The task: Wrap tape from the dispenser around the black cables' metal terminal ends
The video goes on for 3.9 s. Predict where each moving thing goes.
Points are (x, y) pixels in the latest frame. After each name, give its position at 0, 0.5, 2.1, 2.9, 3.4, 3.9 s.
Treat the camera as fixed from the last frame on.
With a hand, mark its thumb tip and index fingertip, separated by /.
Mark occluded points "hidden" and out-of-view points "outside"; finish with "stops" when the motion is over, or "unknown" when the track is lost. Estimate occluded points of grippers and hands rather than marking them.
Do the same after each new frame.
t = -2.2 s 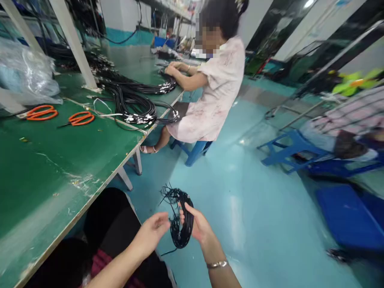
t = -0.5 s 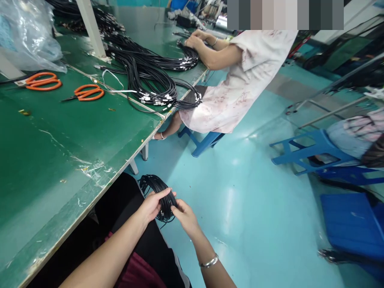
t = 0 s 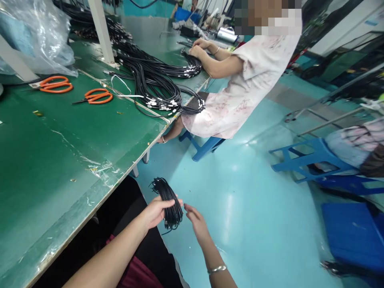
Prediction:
bundle of black cables with metal terminals: (172, 208) (184, 212) (178, 216) (209, 216) (154, 209) (140, 225)
left hand: (176, 199)/(176, 196) (176, 210)/(175, 212) (173, 198)/(175, 200) (141, 191)/(143, 183) (130, 209)/(141, 205) (117, 222)/(130, 213)
right hand: (182, 211)/(179, 207) (184, 201)/(179, 199) (176, 209)/(177, 219) unknown

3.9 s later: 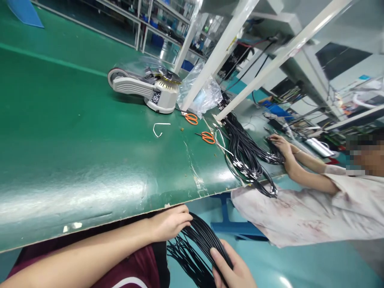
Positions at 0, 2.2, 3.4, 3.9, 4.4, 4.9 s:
bundle of black cables with metal terminals: (207, 239) (219, 253) (222, 229) (241, 234) (275, 249) (263, 245)
left hand: (191, 222)/(196, 223) (193, 227)/(201, 227) (207, 224)/(213, 227) (175, 224)/(177, 228) (223, 253)/(226, 238) (205, 248)/(210, 248)
right hand: (210, 244)/(207, 247) (225, 253)/(217, 258) (228, 215)/(230, 214) (256, 224)/(260, 216) (306, 237)/(313, 225) (287, 229)/(294, 222)

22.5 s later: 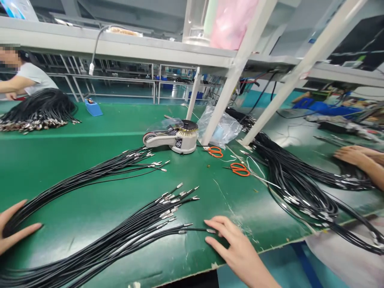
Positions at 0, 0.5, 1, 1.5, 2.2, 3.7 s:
right hand: (208, 232)/(204, 221) (190, 202)/(184, 197) (141, 197)/(137, 186) (139, 208)/(134, 196) (130, 217)/(123, 197) (185, 192)/(181, 191)

